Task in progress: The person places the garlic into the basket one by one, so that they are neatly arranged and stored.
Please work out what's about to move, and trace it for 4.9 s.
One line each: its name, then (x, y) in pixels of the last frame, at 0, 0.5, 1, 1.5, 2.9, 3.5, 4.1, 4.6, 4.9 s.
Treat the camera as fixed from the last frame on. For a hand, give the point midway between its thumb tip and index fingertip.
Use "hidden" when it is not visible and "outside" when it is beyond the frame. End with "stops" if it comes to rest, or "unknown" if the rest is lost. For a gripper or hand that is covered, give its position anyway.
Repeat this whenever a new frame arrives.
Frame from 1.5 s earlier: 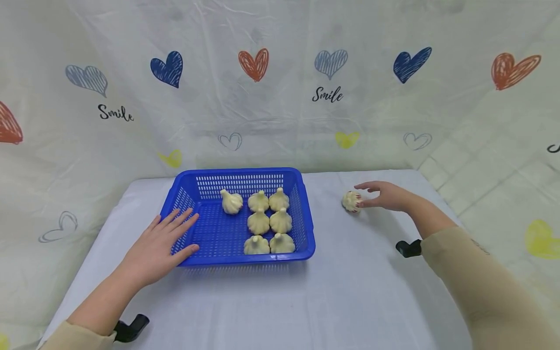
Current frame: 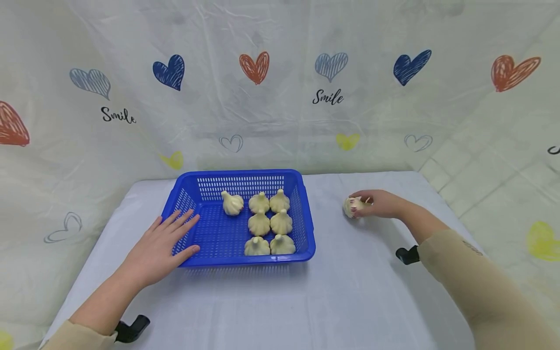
white garlic bulb: (353, 207) (352, 216) (346, 221) (346, 221) (328, 196) (285, 181) (247, 191) (233, 213) (234, 219)
right hand: (359, 206) (357, 218) (353, 220) (357, 216) (339, 185) (294, 170) (250, 179) (235, 202) (234, 210)

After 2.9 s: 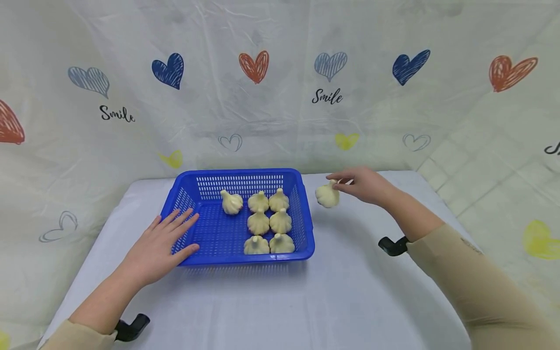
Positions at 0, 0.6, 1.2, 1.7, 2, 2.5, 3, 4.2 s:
white garlic bulb: (327, 195) (285, 180) (247, 190) (232, 212) (233, 218) (235, 225) (234, 227) (229, 228)
right hand: (338, 184) (293, 169) (250, 179) (234, 201) (233, 209) (237, 215) (235, 218) (254, 193)

